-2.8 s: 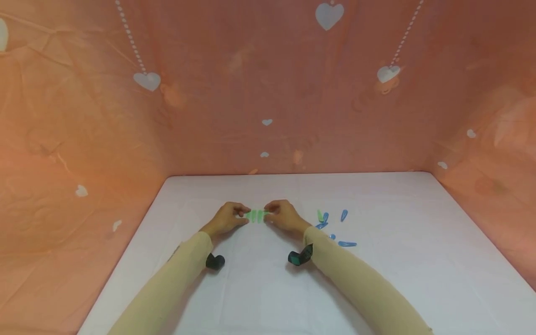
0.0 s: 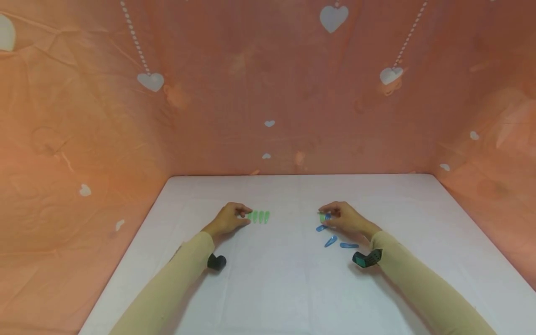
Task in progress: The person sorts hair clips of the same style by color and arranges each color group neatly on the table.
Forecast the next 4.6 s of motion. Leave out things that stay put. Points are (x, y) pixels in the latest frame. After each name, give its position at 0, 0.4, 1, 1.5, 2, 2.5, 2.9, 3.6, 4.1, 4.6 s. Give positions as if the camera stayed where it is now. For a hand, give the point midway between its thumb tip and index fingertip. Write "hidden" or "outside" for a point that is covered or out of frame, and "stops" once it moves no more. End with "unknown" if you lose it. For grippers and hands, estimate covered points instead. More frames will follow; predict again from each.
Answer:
light green hair clip: (322, 218) (323, 218) (321, 217) (322, 198) (305, 208) (287, 211) (274, 214) stops
right hand: (318, 218) (318, 220) (317, 217) (319, 194) (302, 201) (283, 211) (270, 216) stops

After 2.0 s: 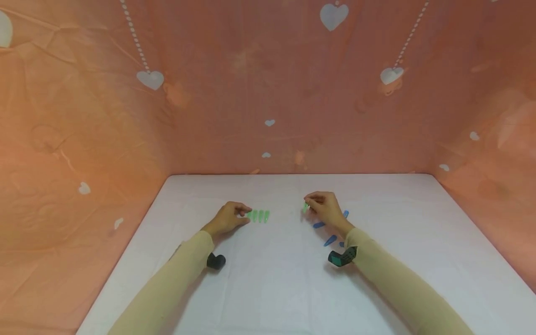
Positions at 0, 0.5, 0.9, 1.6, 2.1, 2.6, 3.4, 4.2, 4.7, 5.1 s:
light green hair clip: (305, 207) (287, 210) (274, 213) stops
left hand: (247, 217) (247, 216) (247, 216) (246, 216) (247, 215) (247, 215) (246, 213) (249, 203) (264, 208) (278, 214)
right hand: (302, 200) (283, 210) (270, 215) (268, 214) (268, 214) (268, 214) (273, 209) (292, 206) (309, 204) (324, 204)

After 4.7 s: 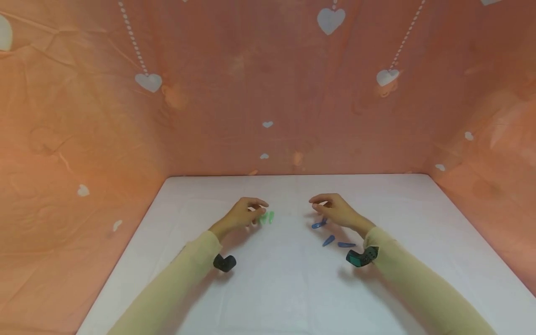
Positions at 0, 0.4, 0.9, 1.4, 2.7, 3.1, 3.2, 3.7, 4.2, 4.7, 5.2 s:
blue hair clip: (328, 241) (328, 241) (328, 241) (328, 241) (332, 237) (327, 233) (324, 232) (305, 226) (285, 227) (264, 229) (252, 229)
left hand: (264, 209) (278, 215) (302, 226) (322, 239) (330, 234) (326, 232) (323, 230) (306, 227) (282, 227) (262, 232) (250, 232)
right hand: (308, 205) (323, 204) (336, 208) (339, 215) stops

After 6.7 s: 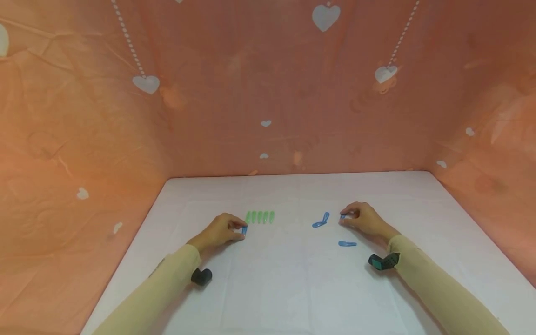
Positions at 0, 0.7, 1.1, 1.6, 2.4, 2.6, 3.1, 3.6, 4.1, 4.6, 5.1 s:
blue hair clip: (343, 217) (343, 217) (346, 210) (348, 208) (334, 208) (327, 209) (312, 215) (290, 224) (275, 229) (263, 231) (256, 232)
right hand: (337, 218) (339, 217) (344, 206) (344, 202) (328, 204) (324, 208) (308, 215) (285, 223) (270, 228) (258, 230) (251, 231)

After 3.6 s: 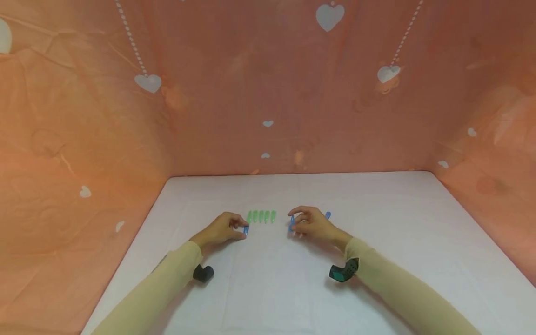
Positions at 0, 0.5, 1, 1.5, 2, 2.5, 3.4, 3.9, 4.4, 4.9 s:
blue hair clip: (291, 223) (276, 229) (264, 230) (257, 231) (254, 231) stops
right hand: (287, 223) (271, 228) (259, 229) (252, 230) (247, 230) (248, 233) (249, 233) (254, 227) (278, 220) (298, 213)

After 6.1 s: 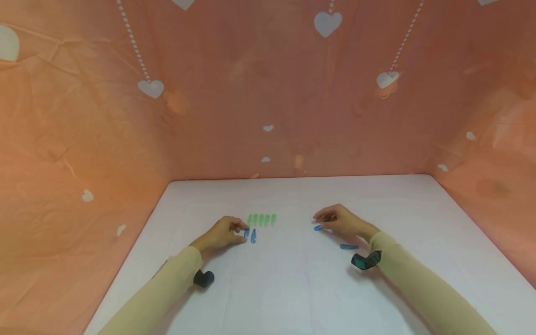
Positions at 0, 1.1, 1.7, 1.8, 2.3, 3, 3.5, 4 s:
blue hair clip: hidden (310, 219) (304, 215) (304, 216) (302, 219) (301, 218) (298, 219) (295, 222)
right hand: (315, 223) (306, 220) (300, 217) (300, 217) (296, 218) (295, 217) (293, 218) (289, 221)

